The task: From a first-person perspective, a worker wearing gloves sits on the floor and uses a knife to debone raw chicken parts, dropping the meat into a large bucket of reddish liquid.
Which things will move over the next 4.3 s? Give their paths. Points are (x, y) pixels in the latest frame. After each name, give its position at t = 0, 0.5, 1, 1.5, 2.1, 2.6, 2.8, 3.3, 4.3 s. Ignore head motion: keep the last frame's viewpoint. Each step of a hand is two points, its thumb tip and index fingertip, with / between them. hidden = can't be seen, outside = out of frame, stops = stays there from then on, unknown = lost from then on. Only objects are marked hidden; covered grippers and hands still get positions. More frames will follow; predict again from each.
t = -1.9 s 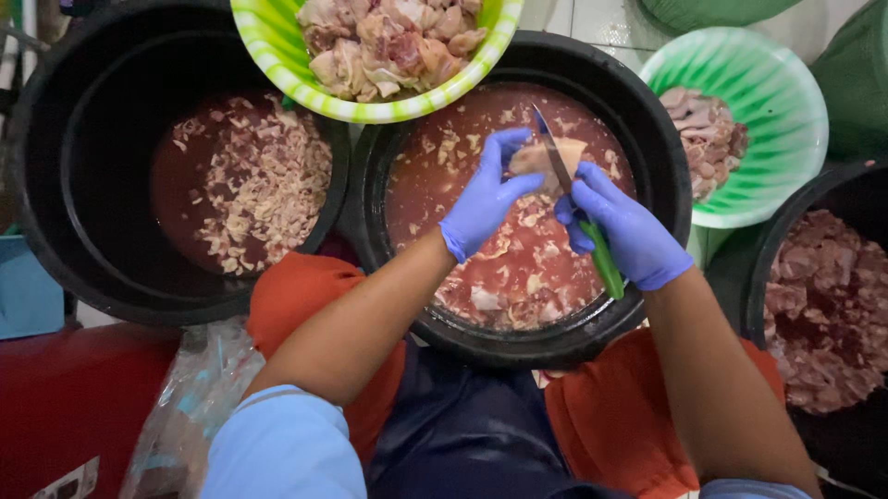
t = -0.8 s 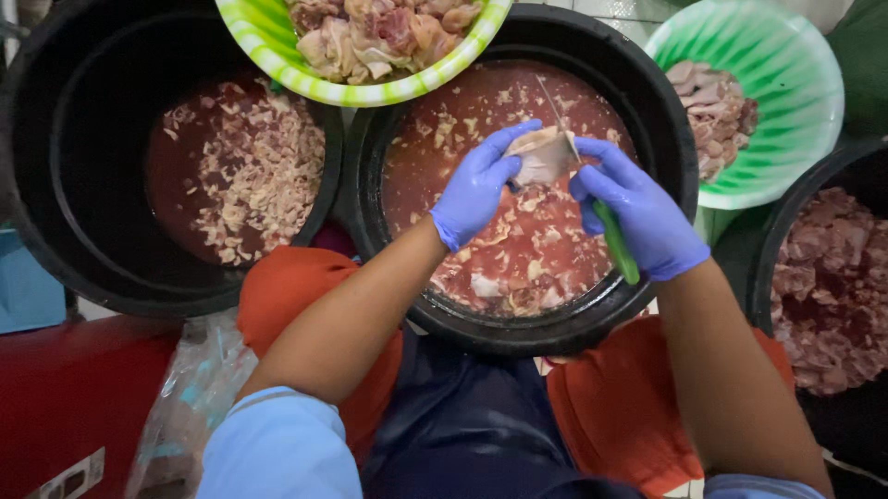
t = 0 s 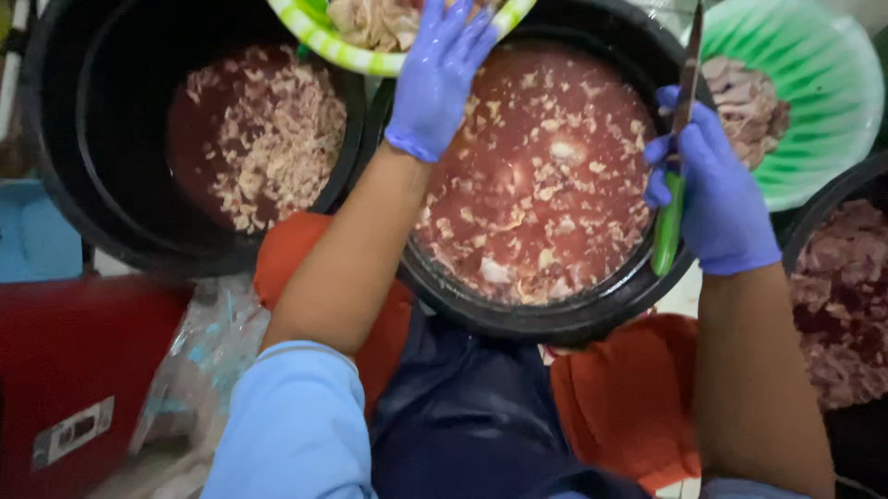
green-handled knife: (679, 141) (656, 154) (642, 175) (640, 184) (593, 194) (583, 192) (577, 179) (583, 189) (597, 149)
raw chicken piece: hidden hidden hidden (483, 198) (551, 158) (536, 142) (532, 132) (540, 134) (538, 147)
left hand: (470, 33)/outside (491, 230)/(487, 196) (496, 245)/(516, 226) (493, 212)/(484, 193) (550, 174)/(567, 127) (544, 134)/(542, 111) (535, 117)/(535, 102) (554, 144)/(556, 117) (550, 163)/(555, 151)
right hand: (687, 135)/(664, 108) (644, 184)/(660, 138) (627, 197)/(637, 160) (624, 205)/(633, 168) (591, 193)/(585, 146) (575, 179)/(571, 130) (572, 164)/(561, 128) (567, 174)/(562, 132) (595, 146)/(591, 121)

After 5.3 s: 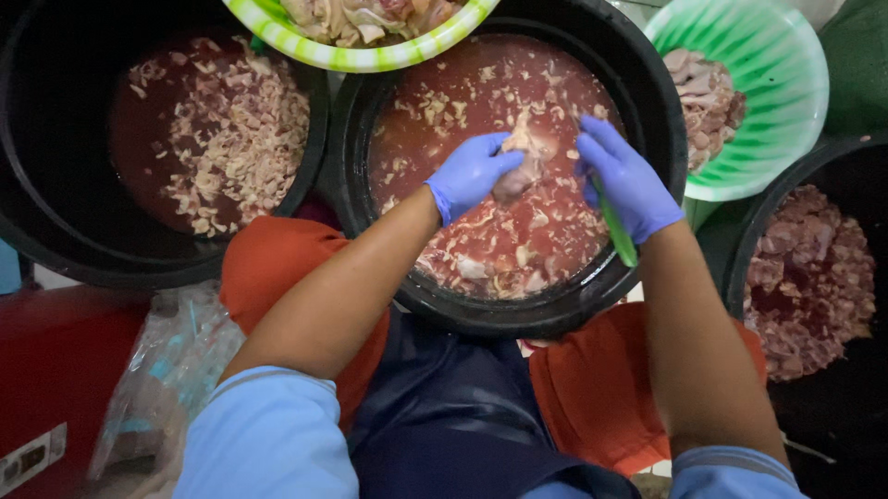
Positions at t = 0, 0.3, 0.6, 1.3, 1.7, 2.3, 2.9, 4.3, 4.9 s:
green-handled knife: (597, 183) (570, 174) (552, 184) (572, 177) (548, 187) (553, 182) (543, 188) (407, 273) (379, 273)
raw chicken piece: (522, 157) (513, 151) (513, 142) (540, 140) (530, 133) (516, 144) (503, 162) (371, 256) (370, 258)
left hand: (531, 176)/(537, 169) (512, 136)/(525, 138) (513, 123)/(522, 117) (494, 152)/(504, 128) (531, 189)/(525, 141) (506, 153)/(510, 133) (481, 177)/(495, 144) (368, 253)/(359, 253) (375, 258)/(367, 256)
right hand: (580, 143)/(577, 129) (564, 166)/(559, 152) (550, 179)/(537, 156) (563, 171)/(565, 150) (538, 179)/(545, 153) (549, 175)/(539, 146) (537, 180)/(530, 164) (421, 298)/(423, 295) (399, 296)/(393, 291)

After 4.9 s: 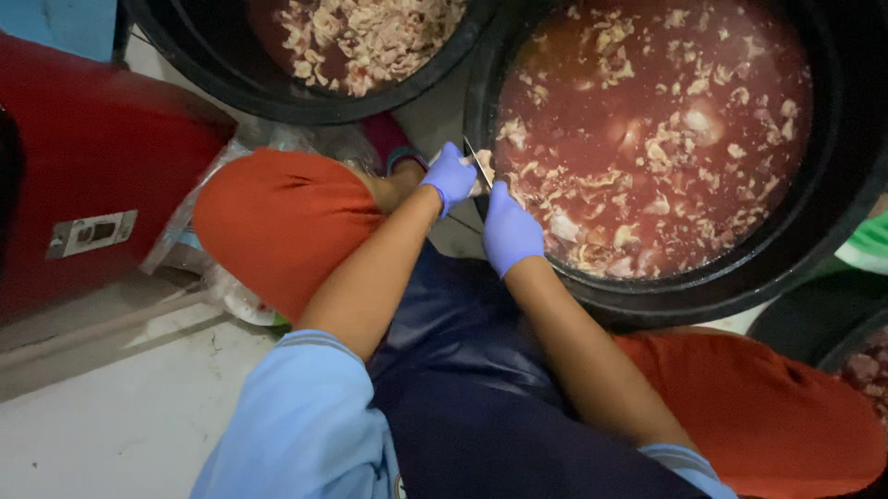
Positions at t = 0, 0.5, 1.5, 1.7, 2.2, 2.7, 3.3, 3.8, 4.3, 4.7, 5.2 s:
green-handled knife: (491, 189) (495, 192) (488, 168) (481, 161) (479, 156) (495, 189) (534, 222) (527, 208) (505, 210) (484, 159) (497, 184)
left hand: (484, 172)/(474, 166) (480, 175)/(465, 167) (481, 171)/(469, 176) (479, 174)/(467, 177) (479, 179)/(468, 179) (483, 189)/(472, 182) (501, 167)/(483, 155) (477, 183)/(469, 166) (487, 193)/(483, 187) (487, 188)/(484, 188) (483, 213)/(484, 207)
right hand: (502, 220)/(496, 213) (512, 227)/(505, 221) (499, 207)/(493, 198) (494, 199)/(489, 189) (488, 194)/(487, 184) (502, 225)/(504, 215) (530, 235)/(533, 235) (524, 232)/(529, 230) (513, 243)/(511, 238) (495, 195)/(490, 190) (509, 222)/(506, 217)

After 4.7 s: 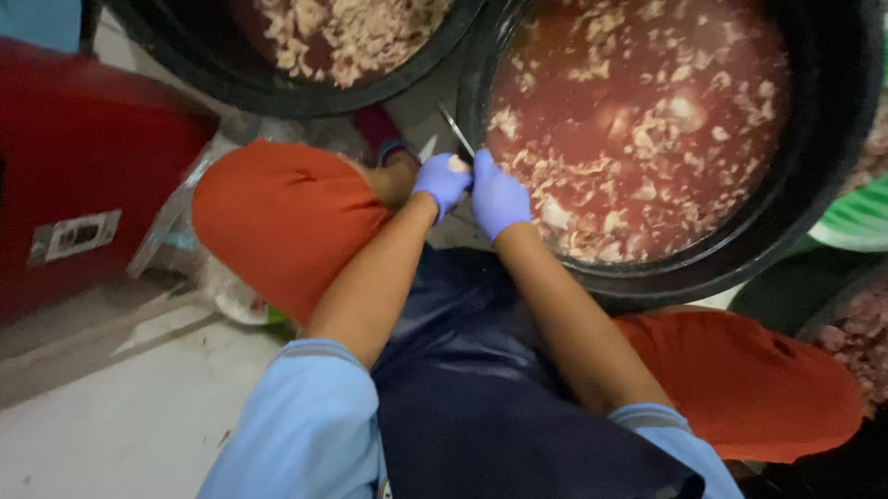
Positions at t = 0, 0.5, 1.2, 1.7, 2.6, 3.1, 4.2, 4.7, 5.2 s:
green-handled knife: (473, 155) (486, 179) (511, 212) (512, 219) (518, 218) (521, 220) (476, 182) (498, 212) (508, 220)
raw chicken piece: (459, 166) (465, 183) (459, 179) (466, 179) (464, 187) (470, 192) (471, 179) (471, 186) (445, 166)
left hand: (476, 184)/(472, 184) (472, 208)/(473, 203) (472, 198)/(464, 189) (485, 203)/(472, 191) (475, 214)/(462, 203) (478, 212)/(470, 202) (483, 213)/(475, 205) (482, 214)/(477, 209) (457, 164)/(459, 176)
right hand: (485, 191)/(480, 185) (500, 216)/(496, 211) (507, 240)/(510, 241) (506, 244)/(511, 245) (511, 243)/(515, 243) (520, 238)/(524, 239) (491, 215)/(489, 215) (505, 240)/(507, 239) (512, 246)/(515, 244)

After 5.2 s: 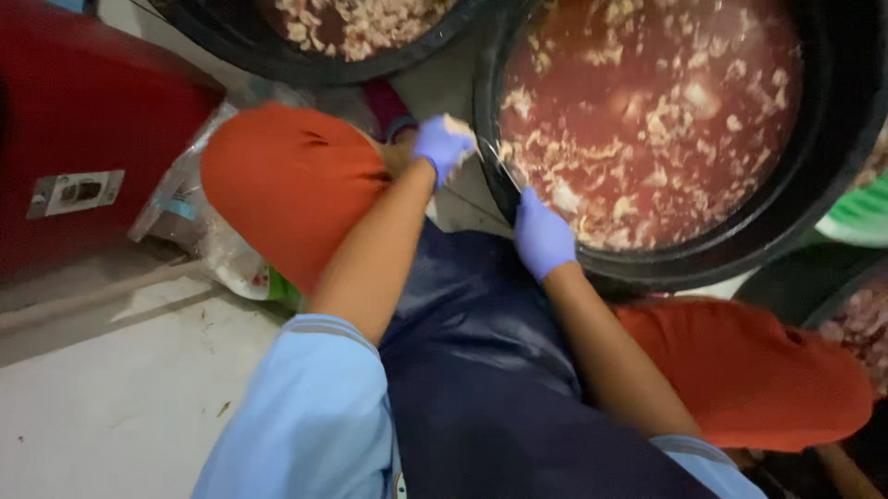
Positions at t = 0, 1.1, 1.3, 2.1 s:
green-handled knife: (520, 193) (757, 145) (768, 160) (761, 155)
raw chicken piece: (459, 134) (720, 124) (744, 110) (781, 64)
left hand: (471, 132)/(473, 145) (702, 139)/(716, 107) (726, 124)/(729, 98) (747, 93)/(815, 37)
right hand: (524, 219)/(527, 218) (757, 152)/(757, 119) (765, 145)/(777, 111) (768, 135)/(809, 77)

